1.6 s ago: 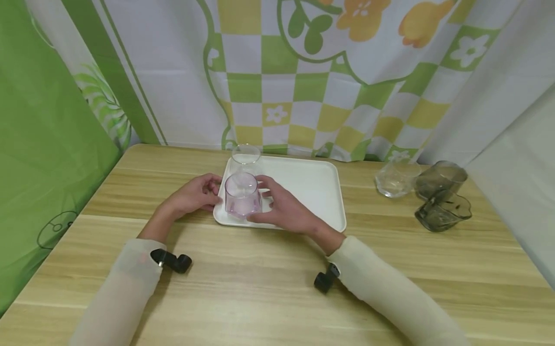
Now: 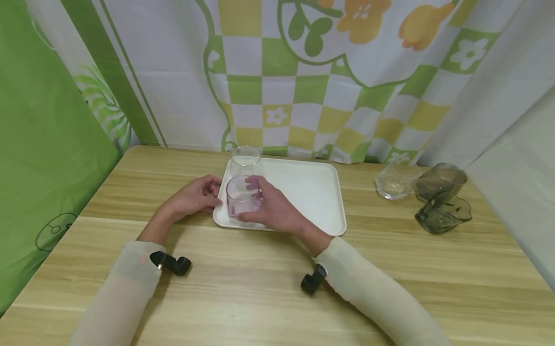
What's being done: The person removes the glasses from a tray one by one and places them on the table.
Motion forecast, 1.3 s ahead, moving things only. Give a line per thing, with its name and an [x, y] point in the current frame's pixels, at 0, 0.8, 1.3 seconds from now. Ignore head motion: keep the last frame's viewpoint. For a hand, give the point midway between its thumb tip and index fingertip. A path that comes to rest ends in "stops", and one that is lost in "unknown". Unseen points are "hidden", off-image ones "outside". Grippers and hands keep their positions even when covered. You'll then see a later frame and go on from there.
pink glass: [244, 198] [286, 192] [324, 188]
right hand: [247, 198] [288, 192] [326, 188]

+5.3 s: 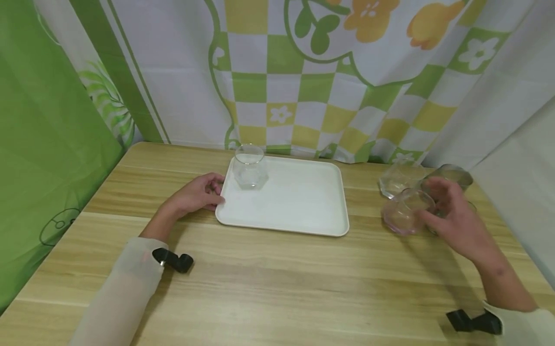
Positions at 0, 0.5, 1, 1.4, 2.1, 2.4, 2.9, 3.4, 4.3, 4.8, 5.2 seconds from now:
clear faceted glass: [251, 167] [251, 167] [251, 167] [251, 167] [251, 167] [251, 167] [251, 167] [250, 167] [252, 167] [279, 165] [313, 163]
right hand: [423, 196] [394, 185] [342, 182] [313, 179] [274, 169] [264, 165] [253, 164] [250, 163] [254, 163] [282, 161] [316, 160]

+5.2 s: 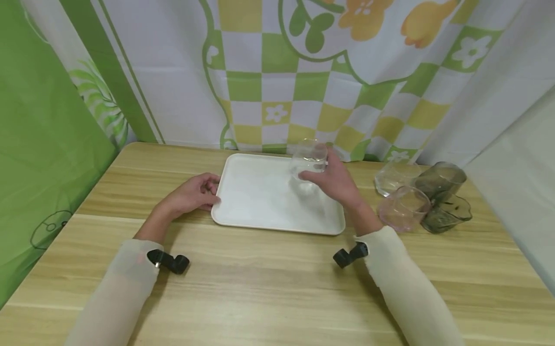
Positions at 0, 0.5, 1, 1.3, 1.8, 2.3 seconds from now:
clear faceted glass: [309, 162] [343, 164] [354, 166] [356, 168] stops
right hand: [311, 159] [346, 160] [357, 162] [359, 163] stops

